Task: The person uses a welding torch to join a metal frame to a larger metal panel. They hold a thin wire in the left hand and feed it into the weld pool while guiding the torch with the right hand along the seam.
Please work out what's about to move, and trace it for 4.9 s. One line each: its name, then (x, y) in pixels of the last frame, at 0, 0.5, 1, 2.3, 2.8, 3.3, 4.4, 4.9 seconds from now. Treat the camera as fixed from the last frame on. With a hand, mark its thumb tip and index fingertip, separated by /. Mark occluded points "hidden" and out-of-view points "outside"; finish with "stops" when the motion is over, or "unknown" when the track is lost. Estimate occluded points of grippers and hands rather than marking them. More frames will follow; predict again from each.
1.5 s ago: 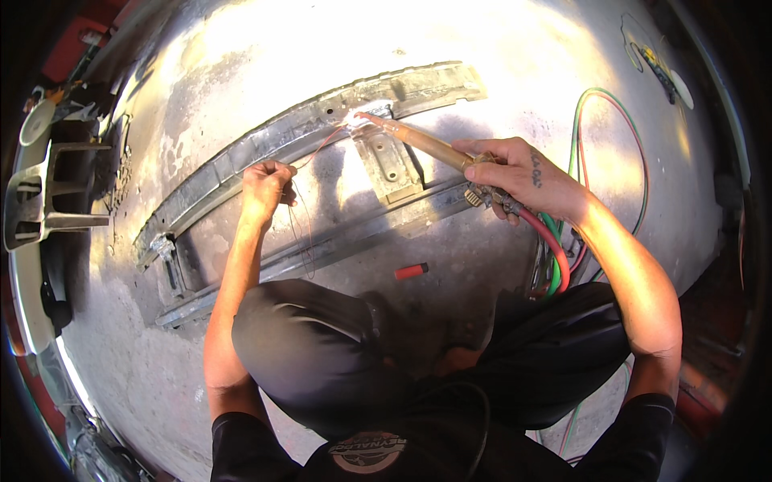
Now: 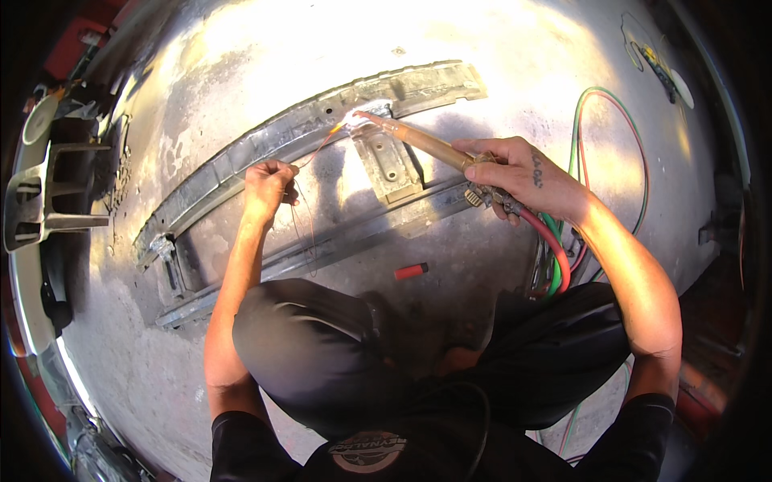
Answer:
brass welding torch: (448, 153) (449, 145) (522, 103) (450, 144) (439, 152) (424, 157) (431, 158) (432, 158)
thin bent filler wire: (298, 170) (291, 171) (224, 188) (216, 200) (284, 183) stops
left hand: (291, 169)/(295, 173) (282, 172)/(288, 176) (176, 184)/(196, 178) (214, 230)/(223, 208) (291, 220)/(305, 214) (297, 218)/(311, 211) (294, 221)/(307, 214) (292, 221)/(304, 214)
right hand: (469, 173)/(456, 150) (475, 166)/(457, 146) (552, 155)/(538, 115) (473, 184)/(452, 138) (466, 181)/(461, 148) (445, 182)/(447, 151) (452, 185)/(448, 151) (453, 185)/(448, 153)

